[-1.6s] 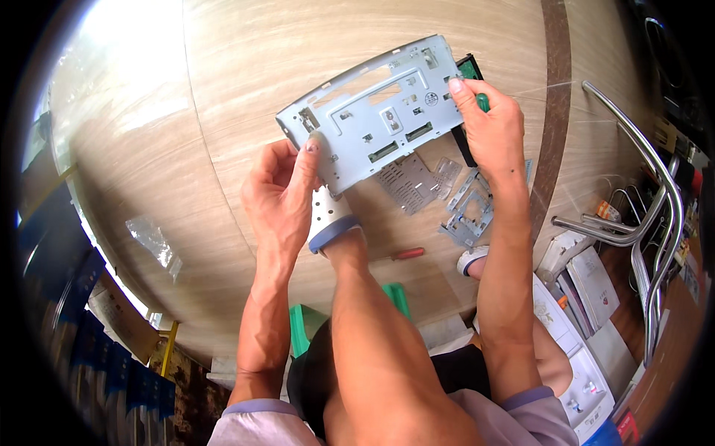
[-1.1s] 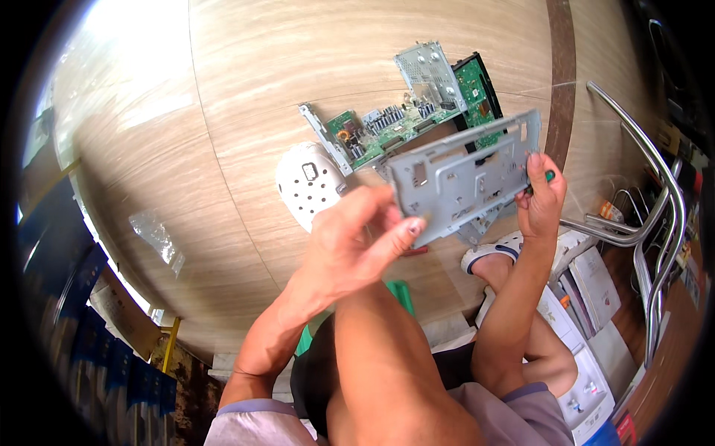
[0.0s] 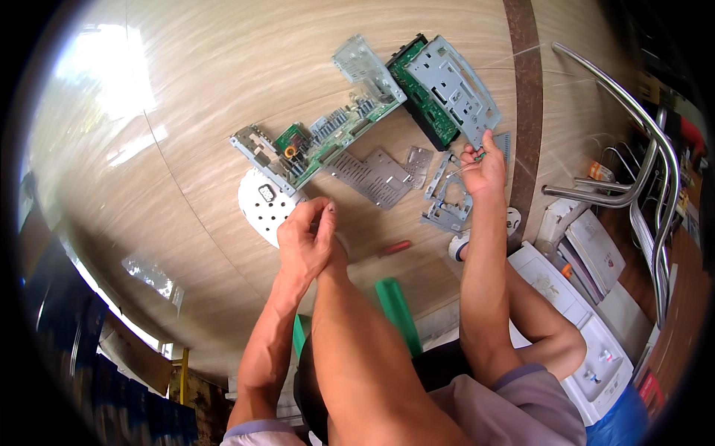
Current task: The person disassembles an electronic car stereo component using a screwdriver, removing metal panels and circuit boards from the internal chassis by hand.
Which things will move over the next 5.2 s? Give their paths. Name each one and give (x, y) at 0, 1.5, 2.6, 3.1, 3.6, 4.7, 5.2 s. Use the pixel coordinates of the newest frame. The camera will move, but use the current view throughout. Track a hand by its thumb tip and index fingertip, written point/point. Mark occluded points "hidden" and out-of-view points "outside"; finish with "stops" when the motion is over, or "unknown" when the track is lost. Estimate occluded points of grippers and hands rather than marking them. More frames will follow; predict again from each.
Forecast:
gray slotted metal cover plate: (454, 89) (480, 77) stops
green main circuit board with metal side panels: (330, 134) (327, 135) (313, 118) (318, 107) stops
small green-handled screwdriver: (474, 156) (414, 77) (405, 125) (404, 124) (412, 165) (322, 180) (312, 186)
left hand: (330, 208)/(326, 203) (241, 154)/(259, 149) (270, 162)/(265, 123) (289, 171)/(272, 122) (290, 198)/(273, 177) (273, 154)/(270, 144) (277, 153)/(275, 147)
right hand: (488, 126)/(479, 129) (361, 69)/(383, 63) (379, 105)/(387, 104) (383, 103)/(393, 102) (396, 161)/(407, 144) (319, 193)/(328, 175) (313, 193)/(317, 178)

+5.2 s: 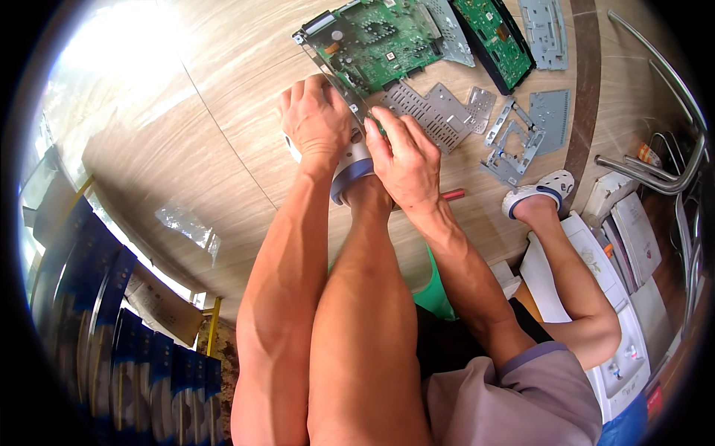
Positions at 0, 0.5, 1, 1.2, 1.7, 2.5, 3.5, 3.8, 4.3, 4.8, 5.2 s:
small green-handled screwdriver: (371, 118) (368, 119) hidden hidden hidden hidden (373, 114) (425, 145) (445, 177) stops
long red-handled screwdriver: (447, 196) (447, 196) (447, 196) (447, 196) (447, 196) (447, 196) (447, 196) (447, 196) (447, 196) (455, 208) (558, 290)
right hand: (371, 126)/(377, 110) (368, 125)/(374, 109) (368, 121)/(374, 106) (365, 118)/(371, 101) (358, 120)/(366, 105) (357, 127)/(367, 104) (362, 115)/(391, 129) (435, 157)/(438, 153) (453, 184)/(467, 172) (456, 185)/(456, 185) (551, 212)/(542, 199)

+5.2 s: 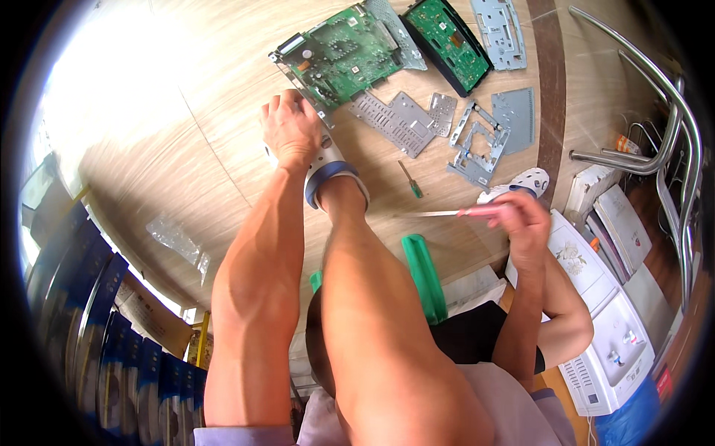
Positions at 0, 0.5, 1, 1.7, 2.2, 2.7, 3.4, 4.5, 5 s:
long red-handled screwdriver: (464, 212) (356, 122) (340, 125) (333, 127) (332, 125) (329, 123) (316, 127) (296, 130) (307, 123)
left hand: (301, 100)/(297, 99) (316, 99)/(305, 101) (311, 98)/(300, 99) (315, 99)/(303, 100) (305, 98)/(303, 97) unknown
right hand: (517, 198)/(508, 188) (371, 159)/(396, 131) (355, 155)/(364, 136) (351, 157)/(358, 138) (350, 156)/(357, 137) (347, 155)/(350, 136) (333, 145)/(349, 126) (330, 137)/(330, 109) (332, 135)/(336, 111)

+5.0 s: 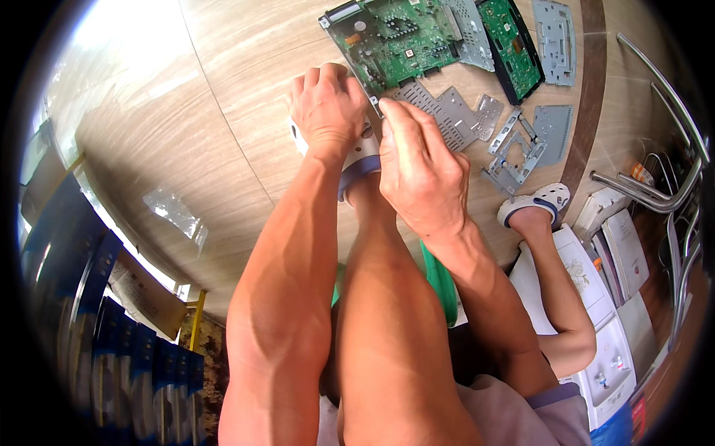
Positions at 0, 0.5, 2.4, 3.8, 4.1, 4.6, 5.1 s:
green main circuit board with metal side panels: (400, 40) (401, 41) (402, 35) (402, 34) (402, 35) (396, 28) (427, 1)
long red-handled screwdriver: (380, 120) hidden (398, 122) (404, 119) (414, 128) hidden hidden
left hand: (349, 78)/(344, 76) (348, 78)/(343, 75) (347, 79)/(342, 77) (349, 80)/(344, 78) (350, 80)/(345, 78) (345, 82)/(341, 81) (347, 97)/(339, 93)
right hand: (381, 129)/(391, 103) (396, 136)/(391, 111) (405, 126)/(404, 98) (403, 127)/(403, 88) (417, 132)/(419, 93) (416, 91)/(410, 78) (369, 109)/(365, 101)

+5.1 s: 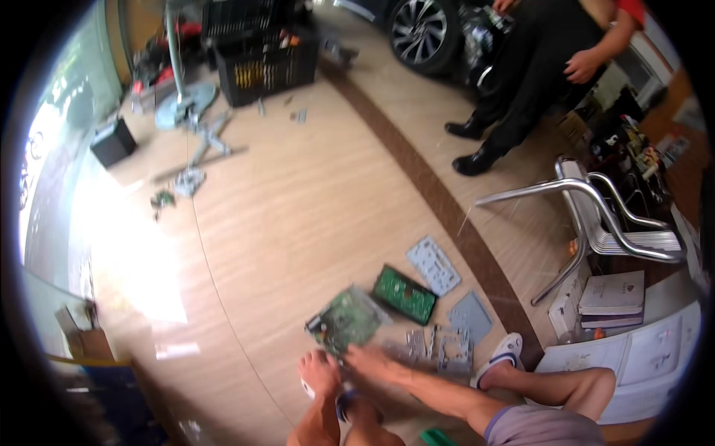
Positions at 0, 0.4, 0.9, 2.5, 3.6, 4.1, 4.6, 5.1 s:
green main circuit board with metal side panels: (349, 319) (355, 343) (355, 343) (355, 343) (346, 330) (338, 332) (370, 316) (464, 345)
long red-handled screwdriver: hidden hidden hidden (537, 364) (543, 388) (547, 390) (536, 371) (558, 366)
left hand: (336, 383)/(331, 382) (322, 369)/(320, 364) (411, 439)/(408, 408) (315, 358)/(304, 368) (322, 342)/(317, 337) (317, 343)/(313, 335) (328, 339)/(324, 322) (419, 374)/(403, 343)
right hand: (353, 387)/(349, 383) (343, 370)/(343, 367) (346, 358)/(343, 356) (516, 319)/(506, 320) (514, 351)/(505, 350) (524, 347)/(515, 346) (520, 325)/(497, 323) (558, 328)/(503, 314)

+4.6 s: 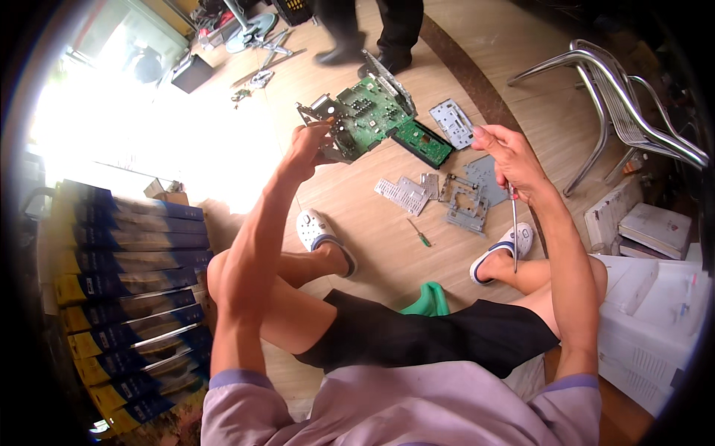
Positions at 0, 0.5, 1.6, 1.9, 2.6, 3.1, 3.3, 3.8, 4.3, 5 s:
green main circuit board with metal side panels: (362, 113) (423, 130) (463, 112) (453, 104) (442, 99) (446, 108) (444, 109) (444, 108) (453, 114) (442, 121)
long red-handled screwdriver: (513, 201) (523, 187) (559, 175) (552, 169) (553, 161) hidden hidden hidden hidden hidden
left hand: (329, 128)/(334, 123) (369, 137)/(374, 125) (368, 80)/(419, 85) (354, 79)/(421, 80) (367, 76)/(411, 71) (356, 85)/(409, 83) (360, 85)/(413, 84) (365, 93)/(420, 90) (369, 94)/(426, 100) (365, 98)/(410, 99)
right hand: (478, 124)/(475, 135) (483, 104)/(469, 117) (540, 88)/(533, 115) (541, 79)/(530, 107) (531, 72)/(517, 83) (435, 160)/(430, 159) (423, 162)/(420, 164) (415, 167)/(415, 166) (418, 174)/(423, 173) (427, 162)/(427, 154)

